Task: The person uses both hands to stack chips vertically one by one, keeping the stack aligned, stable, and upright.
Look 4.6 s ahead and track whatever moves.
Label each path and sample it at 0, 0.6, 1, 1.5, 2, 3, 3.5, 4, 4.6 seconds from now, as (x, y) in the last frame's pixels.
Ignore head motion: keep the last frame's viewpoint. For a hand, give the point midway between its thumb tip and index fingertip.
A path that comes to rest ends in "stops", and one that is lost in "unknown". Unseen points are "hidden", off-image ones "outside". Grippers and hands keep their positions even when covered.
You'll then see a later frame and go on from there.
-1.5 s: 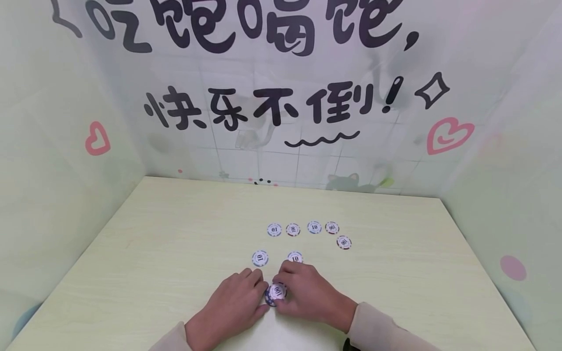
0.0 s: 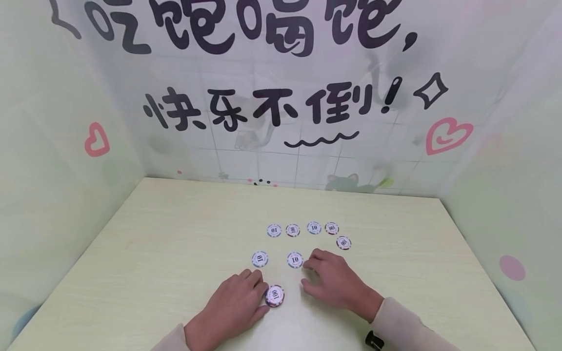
white 100 poker chip: (343, 243) (343, 243) (344, 244) (344, 243) (344, 241) (336, 250) (329, 256) (323, 260) (314, 266)
right hand: (296, 274) (324, 258) (333, 247) (335, 242) (336, 244) (325, 251) (318, 257) (311, 262) (303, 267)

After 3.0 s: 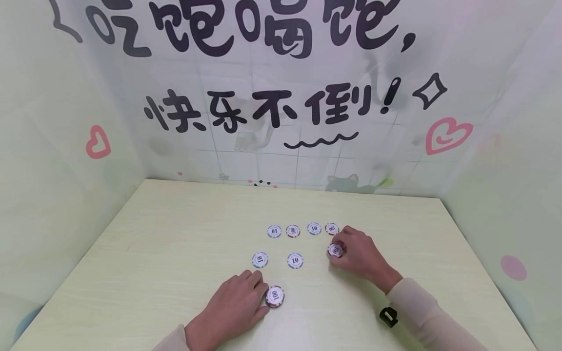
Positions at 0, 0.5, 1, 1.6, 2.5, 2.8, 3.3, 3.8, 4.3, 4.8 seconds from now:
white 100 poker chip: (335, 251) (329, 256) (323, 261) (314, 266) (300, 277) (293, 281) (284, 287) (277, 291) stops
right hand: (324, 252) (318, 257) (311, 263) (303, 268) (288, 279) (283, 283) (274, 289) (267, 295) (265, 296) (279, 275)

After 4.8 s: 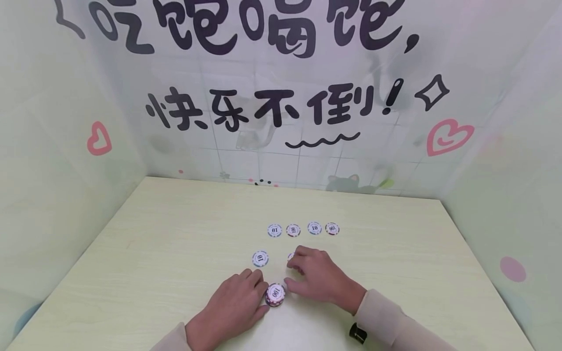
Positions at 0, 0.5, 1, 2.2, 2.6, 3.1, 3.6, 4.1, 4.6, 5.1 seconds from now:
white 100 poker chip: (332, 228) (332, 228) (332, 230) (332, 229) (335, 232) (332, 244) (327, 253) (321, 260) (313, 267) (305, 274)
right hand: (279, 274) (309, 249) (324, 236) (325, 230) (325, 234) (321, 246) (316, 255) (311, 262) (302, 268) (294, 275)

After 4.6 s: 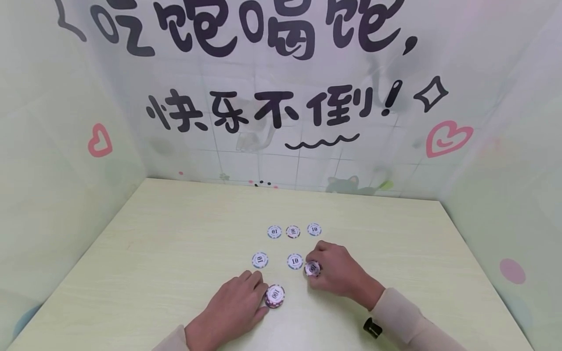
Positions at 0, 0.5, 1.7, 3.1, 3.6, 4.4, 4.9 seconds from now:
white 100 poker chip: (313, 268) (304, 275) (277, 292) stops
left hand: (257, 297) (257, 298) (256, 299) (247, 284) (247, 261) stops
right hand: (302, 269) (294, 276) (268, 294) (273, 298) stops

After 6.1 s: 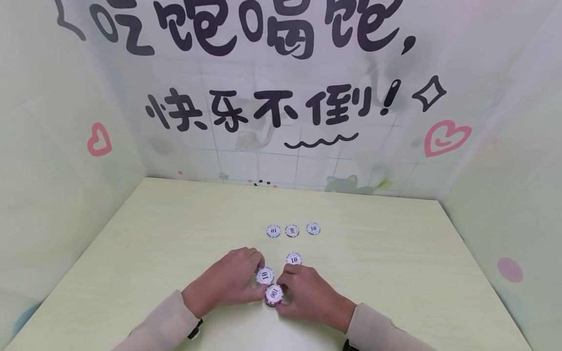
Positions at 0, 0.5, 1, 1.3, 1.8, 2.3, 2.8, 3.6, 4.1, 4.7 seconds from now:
white and blue 10 poker chip: (265, 276) (270, 287) (273, 292) stops
left hand: (254, 277) (259, 289) (262, 292) (263, 292) (256, 298) stops
right hand: (271, 297) (272, 297) (272, 297) (271, 297) (274, 297) (287, 278) (290, 260) stops

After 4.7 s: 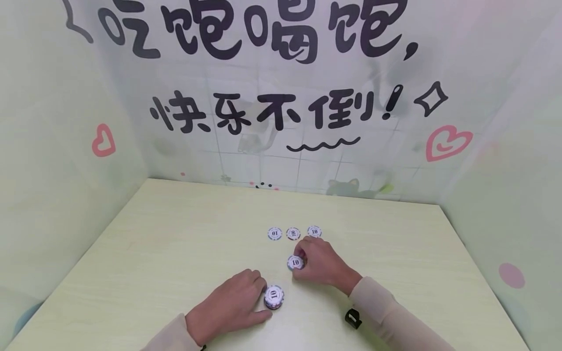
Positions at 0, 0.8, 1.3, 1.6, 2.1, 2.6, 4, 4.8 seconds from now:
white and blue 10 poker chip: (295, 262) (296, 268) (295, 270) (294, 271) (292, 273) (291, 275) (275, 291) (274, 293)
right hand: (289, 265) (290, 270) (289, 271) (289, 272) (286, 274) (284, 277) (269, 293) (268, 295)

